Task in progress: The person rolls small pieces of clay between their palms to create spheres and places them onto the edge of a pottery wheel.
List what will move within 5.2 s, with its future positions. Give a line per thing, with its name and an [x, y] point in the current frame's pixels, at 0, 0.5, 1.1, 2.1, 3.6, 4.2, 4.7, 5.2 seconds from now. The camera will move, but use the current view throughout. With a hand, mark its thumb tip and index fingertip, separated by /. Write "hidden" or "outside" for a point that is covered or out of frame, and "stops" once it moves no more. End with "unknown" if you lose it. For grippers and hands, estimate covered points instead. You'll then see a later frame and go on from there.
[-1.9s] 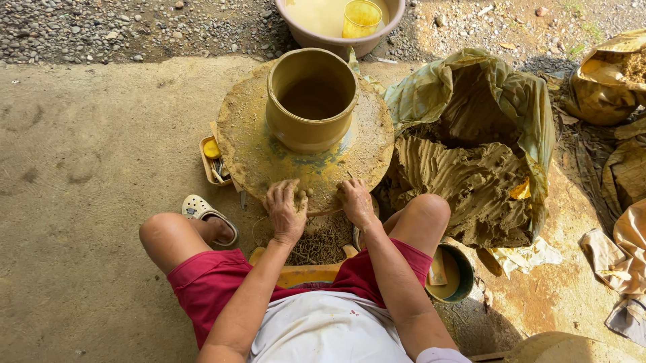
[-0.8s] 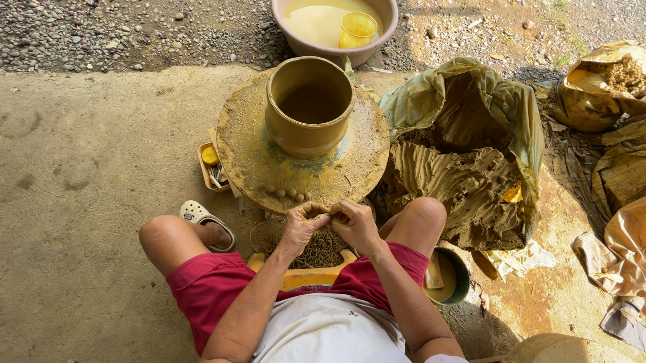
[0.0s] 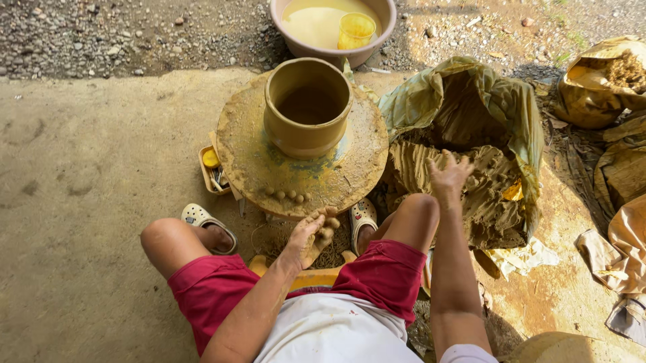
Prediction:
left hand: [320, 216]/[332, 210] [303, 211]/[331, 198] [323, 213]/[321, 173] [319, 217]/[341, 202] [326, 228]/[317, 203] [324, 229]/[313, 200] stops
right hand: [425, 159]/[443, 149] [333, 225]/[338, 183] [356, 233]/[352, 188] [329, 208]/[348, 183] [328, 235]/[328, 219] [328, 237]/[329, 222] stops

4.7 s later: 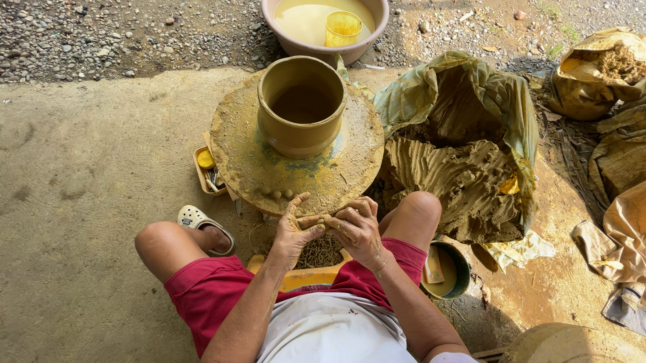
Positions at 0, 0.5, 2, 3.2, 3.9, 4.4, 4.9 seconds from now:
small clay piece: [321, 220] [320, 222] [330, 227] [321, 209] [307, 207] [284, 151] [284, 146]
left hand: [322, 227]/[308, 197] [321, 225]/[308, 197] [326, 233]/[305, 195] [323, 217]/[302, 183] [316, 207]/[312, 198] [297, 150]/[286, 145] [295, 148]/[287, 143]
right hand: [327, 232]/[325, 218] [326, 234]/[326, 220] [332, 238]/[331, 218] [327, 219]/[326, 205] [321, 219]/[326, 189] [341, 167]/[355, 141] [339, 165]/[353, 140]

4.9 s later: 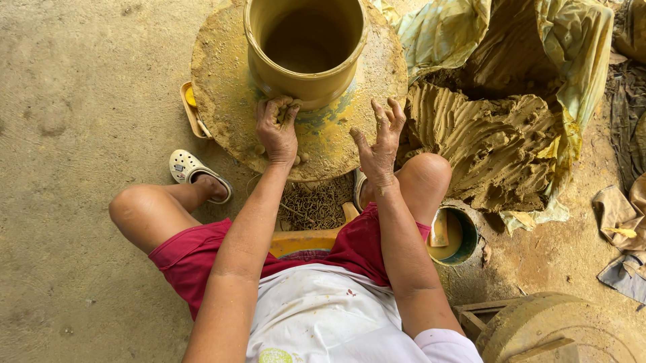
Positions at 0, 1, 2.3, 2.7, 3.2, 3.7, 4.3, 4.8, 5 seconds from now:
small clay piece: [286, 107] [283, 105] [299, 123] stops
small clay ball: [305, 157] [305, 157] [311, 165] [311, 169] stops
left hand: [299, 107]/[289, 101] [296, 104]/[240, 77] [298, 172]/[295, 161] [306, 169]/[300, 158] [309, 173]/[296, 154] [304, 173]/[290, 153] [308, 177]/[290, 151] [304, 176]/[286, 150] [305, 177]/[284, 148]
right hand: [351, 131]/[373, 103] [354, 130]/[373, 103] [309, 167]/[308, 153] [313, 179]/[311, 159] [313, 181]/[314, 166] [313, 185]/[308, 165] [312, 184]/[311, 171] stops

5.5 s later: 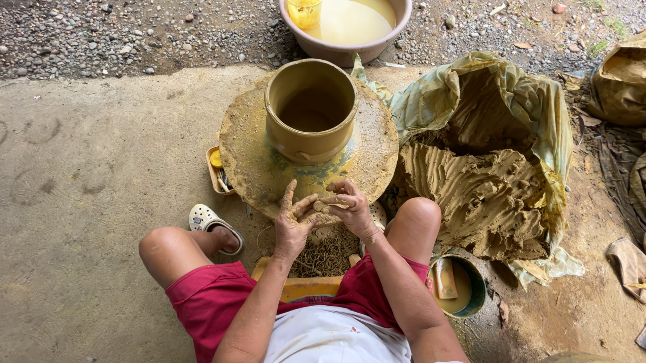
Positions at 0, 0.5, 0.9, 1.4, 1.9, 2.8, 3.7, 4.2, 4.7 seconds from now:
small clay ball: [324, 202] [321, 209] [316, 214] [330, 161] [330, 159] [329, 160] [330, 154] stops
small clay ball: hidden hidden hidden [312, 209] [312, 209] [312, 209] [319, 207] [324, 216] [320, 215]
left hand: [318, 213]/[292, 180] [316, 211]/[297, 184] [312, 211]/[305, 188] [276, 213]/[261, 199] [275, 213]/[263, 200] [276, 214]/[250, 206] [268, 213]/[242, 204] [322, 217]/[319, 210] [318, 213]/[310, 199]
right hand: [323, 213]/[321, 200] [323, 218]/[322, 202] [324, 214]/[320, 210] [333, 163]/[335, 157] [330, 160]/[334, 153] [334, 160]/[353, 152] [326, 214]/[324, 200] [328, 224]/[325, 207] [325, 220]/[321, 206]

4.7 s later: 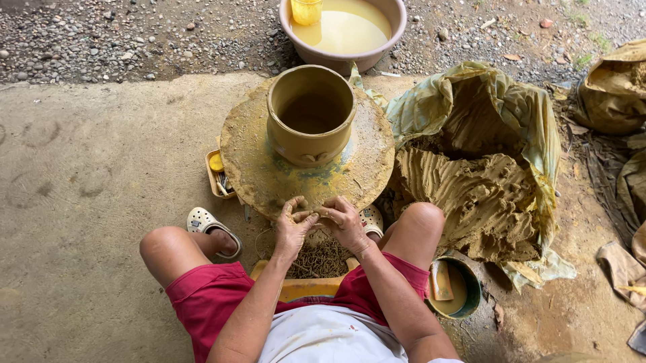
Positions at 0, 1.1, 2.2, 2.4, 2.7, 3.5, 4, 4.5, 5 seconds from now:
small clay ball: [315, 215] [309, 215] [312, 216] [312, 216] [316, 218] [312, 218] [318, 222] [337, 194] [338, 153]
left hand: [313, 214]/[305, 200] [309, 217]/[295, 198] [309, 219]/[293, 197] [310, 219]/[292, 194] [315, 223]/[296, 193] [315, 222]/[294, 192] [316, 229]/[302, 196] [289, 213]/[267, 197] [303, 226]/[263, 208]
right hand: [319, 221]/[316, 207] [316, 229]/[312, 207] [317, 226]/[315, 213] [318, 225]/[316, 212] [323, 223]/[319, 210] [318, 227]/[314, 213] [320, 234]/[315, 211] [332, 191]/[330, 192] [336, 155]/[337, 150]

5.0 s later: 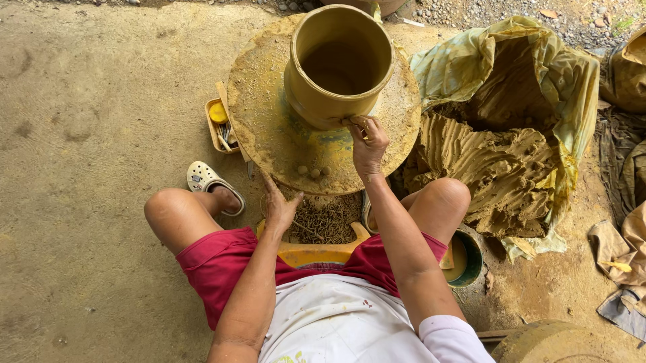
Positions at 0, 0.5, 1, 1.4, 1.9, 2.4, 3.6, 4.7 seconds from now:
round pottery wheel: [324, 105] [326, 105] [326, 105] [327, 105] [329, 103] [329, 103] [329, 103] [361, 111]
wet clay pot: [338, 66] [339, 67] [339, 67] [342, 66] [345, 60] [345, 60] [345, 60] [389, 62]
left hand: [305, 195]/[262, 173] [304, 196]/[262, 173] [301, 196]/[259, 173] [283, 177]/[251, 174] [286, 179]/[253, 177] [286, 180]/[255, 178] [198, 161]/[178, 170] [254, 154]/[233, 159]
right hand: [349, 123]/[352, 117] [345, 122]/[351, 117] [347, 121]/[385, 103] [354, 134]/[363, 133] [344, 120]/[362, 121] [331, 171]/[331, 163] [422, 214]/[423, 208] [344, 166]/[354, 129]

